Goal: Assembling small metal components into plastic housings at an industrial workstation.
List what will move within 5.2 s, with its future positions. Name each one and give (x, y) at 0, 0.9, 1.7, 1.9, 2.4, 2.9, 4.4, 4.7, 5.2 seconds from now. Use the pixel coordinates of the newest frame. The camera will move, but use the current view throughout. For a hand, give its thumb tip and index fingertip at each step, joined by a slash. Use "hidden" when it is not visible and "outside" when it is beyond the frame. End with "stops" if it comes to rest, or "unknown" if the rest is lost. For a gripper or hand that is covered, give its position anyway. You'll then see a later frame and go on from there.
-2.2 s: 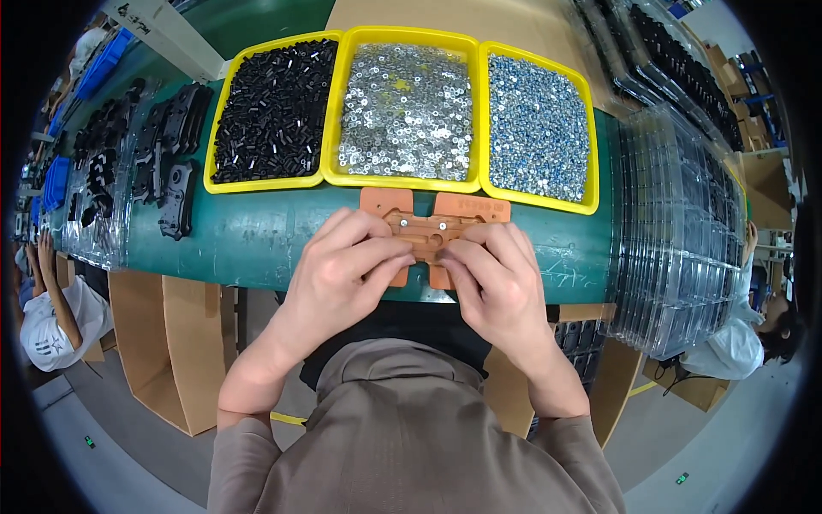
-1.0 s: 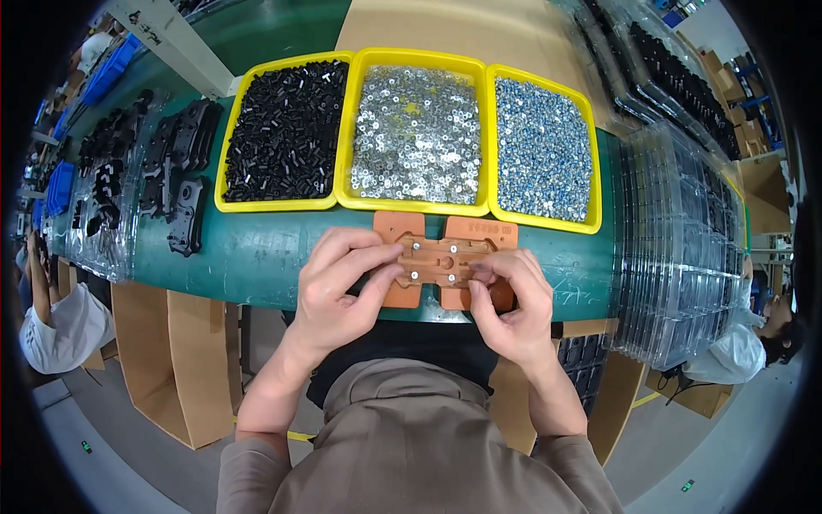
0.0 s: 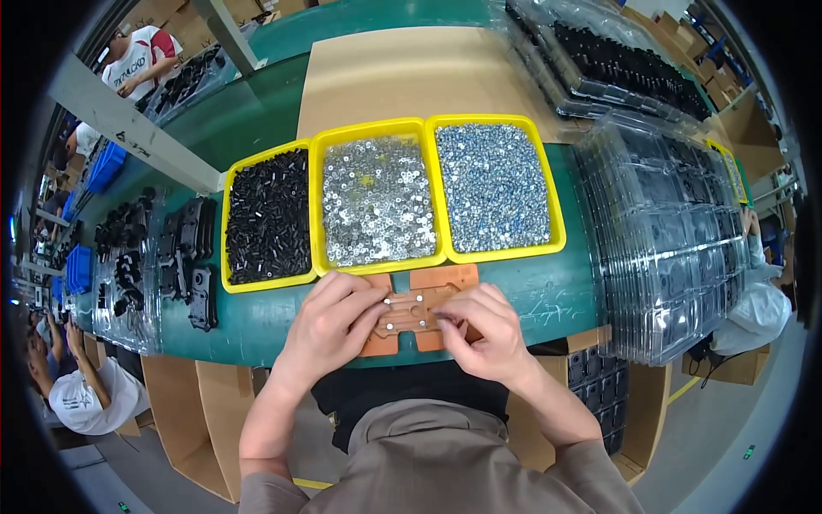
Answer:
left hand: (380, 307)/(384, 297) (346, 178)/(352, 170) (380, 174)/(395, 164) (383, 184)/(403, 171) (395, 165)/(406, 156) (384, 160)/(401, 154) (332, 195)/(352, 179) (365, 202)/(382, 187) (366, 213)/(382, 197)
right hand: (444, 322)/(439, 313) (456, 178)/(450, 170) (435, 193)/(426, 181) (438, 192)/(429, 180) (431, 196)/(423, 184) (432, 195)/(424, 186) (422, 204)/(419, 197) (440, 198)/(430, 184) (433, 209)/(430, 201)

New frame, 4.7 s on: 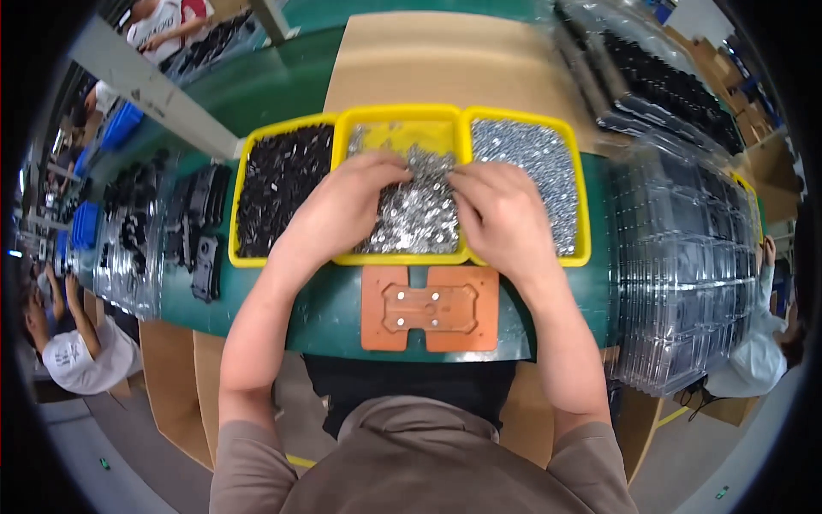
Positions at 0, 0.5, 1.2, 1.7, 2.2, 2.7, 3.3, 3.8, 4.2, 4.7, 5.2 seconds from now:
black plastic housing plate: hidden hidden hidden hidden hidden hidden hidden hidden (715, 218) (712, 215) (767, 234)
left hand: (384, 195)/(402, 181) (383, 207)/(402, 192) (367, 216)/(386, 196) (326, 202)/(337, 183) (336, 204)/(352, 186) (363, 204)/(378, 186) (374, 205)/(389, 189) (369, 203)/(382, 192) (376, 201)/(390, 189) unknown
right hand: (462, 200)/(453, 185) (453, 210)/(451, 202) (429, 218)/(428, 207) (417, 221)/(418, 213) (414, 221)/(416, 212) (511, 178)/(516, 156) (481, 159)/(508, 124) (512, 170)/(523, 150) (708, 210)/(718, 216) (704, 213)/(712, 221) (764, 269)/(773, 236)

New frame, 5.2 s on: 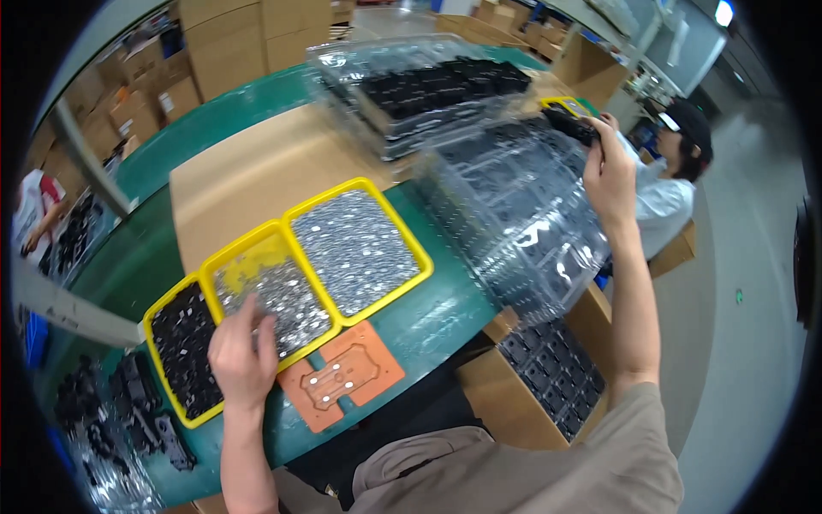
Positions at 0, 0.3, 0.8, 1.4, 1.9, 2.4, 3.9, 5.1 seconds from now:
black plastic housing plate: (570, 126) (460, 297) (401, 451) (343, 390) (341, 381) (344, 380) (333, 385) (333, 385)
left hand: (259, 321)/(256, 302) (227, 349)/(228, 342) (400, 480)/(377, 437) (344, 417)/(311, 389) (337, 413)/(312, 391) (229, 395)/(215, 381) (268, 319)/(264, 315) (260, 314)/(256, 311)
right hand: (589, 151)/(579, 121) (509, 304)/(486, 277) (429, 449)/(420, 449) (373, 400)/(341, 368) (369, 386)/(341, 359) (367, 372)/(345, 351) (292, 305)/(285, 302) (291, 286)/(286, 283)

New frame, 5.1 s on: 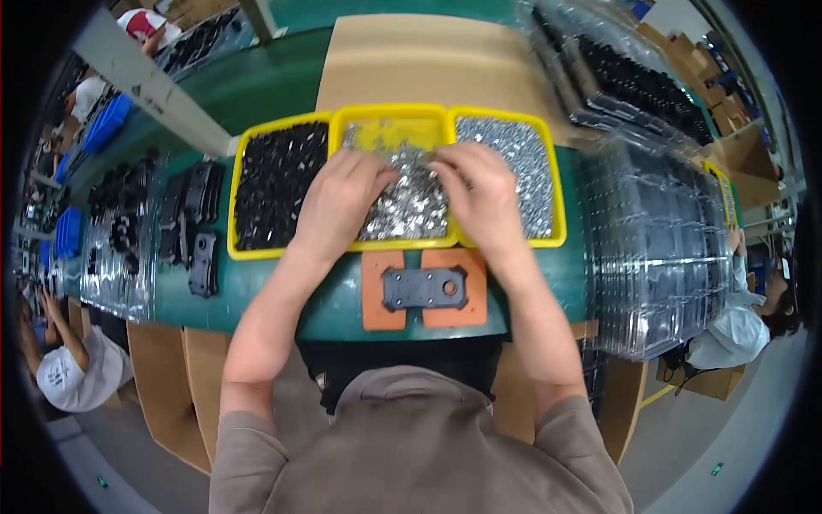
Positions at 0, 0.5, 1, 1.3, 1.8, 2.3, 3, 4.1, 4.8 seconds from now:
silver flat washer: (394, 172) (398, 285) (399, 284) (397, 280) stops
silver flat washer: (432, 166) (423, 282) stops
silver flat washer: hidden hidden hidden hidden hidden hidden (380, 196) (395, 301) (396, 303)
silver flat washer: hidden hidden hidden hidden hidden hidden (408, 187) (431, 298) (429, 299)
left hand: (385, 187)/(382, 182) (390, 285)/(391, 277) (392, 293)/(397, 282) (394, 299)/(398, 284) (374, 223)/(378, 208) (385, 194)/(381, 194) (368, 194)/(372, 189) (375, 311)/(382, 300) (281, 206)/(284, 199)
right hand: (434, 178)/(431, 173) (435, 284)/(432, 277) (434, 282)/(431, 275) (436, 287)/(430, 278) (422, 238)/(417, 220) (406, 197)/(403, 192) (417, 190)/(411, 183) (444, 319)/(434, 305) (311, 200)/(308, 197)

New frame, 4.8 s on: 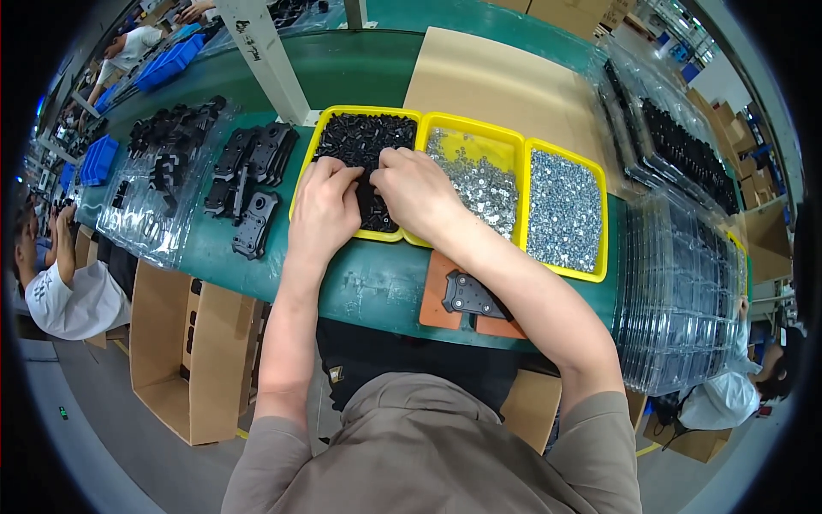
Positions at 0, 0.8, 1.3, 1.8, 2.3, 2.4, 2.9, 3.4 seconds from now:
black threaded standoff: hidden (347, 172) (460, 282) (459, 282) hidden hidden hidden hidden
black threaded standoff: hidden (543, 266) (488, 284) (488, 284) hidden hidden hidden hidden
left hand: (352, 184)/(356, 177) (336, 174)/(339, 171) (457, 287)/(458, 278) (456, 285)/(460, 276) (447, 291)/(467, 283) (447, 292)/(468, 286) (447, 289)/(466, 276) (441, 287)/(460, 275)
right hand: (383, 185)/(381, 182) (538, 275)/(535, 263) (496, 290)/(493, 280) (493, 289)/(491, 281) (482, 292)/(489, 284) (482, 290)/(490, 284) (472, 290)/(480, 284) (470, 283)/(481, 278)

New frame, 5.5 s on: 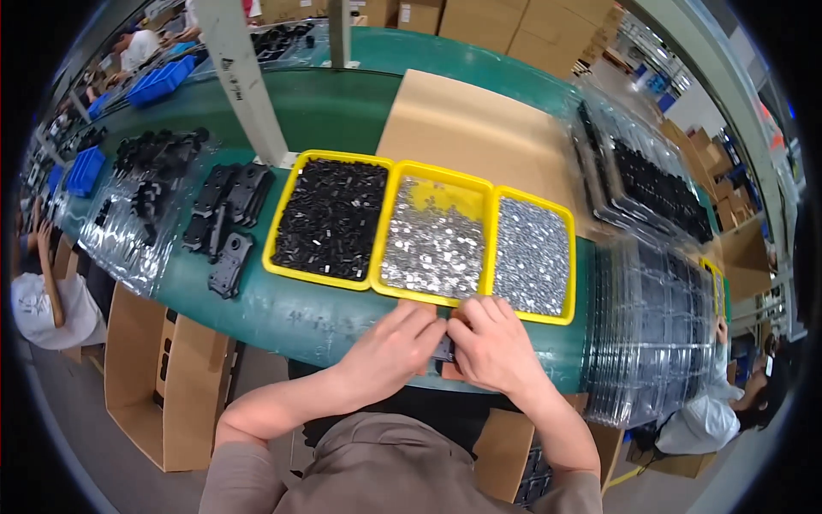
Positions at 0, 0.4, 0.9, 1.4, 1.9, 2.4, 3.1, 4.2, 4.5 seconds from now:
black threaded standoff: hidden hidden hidden (352, 209) (420, 347) (409, 349) stops
black threaded standoff: hidden hidden hidden (454, 254) (446, 352) (435, 351) (426, 345) hidden hidden
left hand: (421, 349)/(447, 322) (330, 207)/(340, 192) (322, 209)/(330, 200) (340, 220)/(353, 213) (402, 353)/(416, 348) (404, 355)/(412, 349) (400, 354)/(417, 348) (403, 355)/(420, 340) (400, 353)/(417, 341)
right hand: (455, 341)/(457, 326) (377, 262)/(373, 245) (350, 211)/(348, 204) (464, 269)/(459, 258) (456, 360)/(454, 350) (442, 361)/(443, 349) (433, 356)/(438, 347) stops

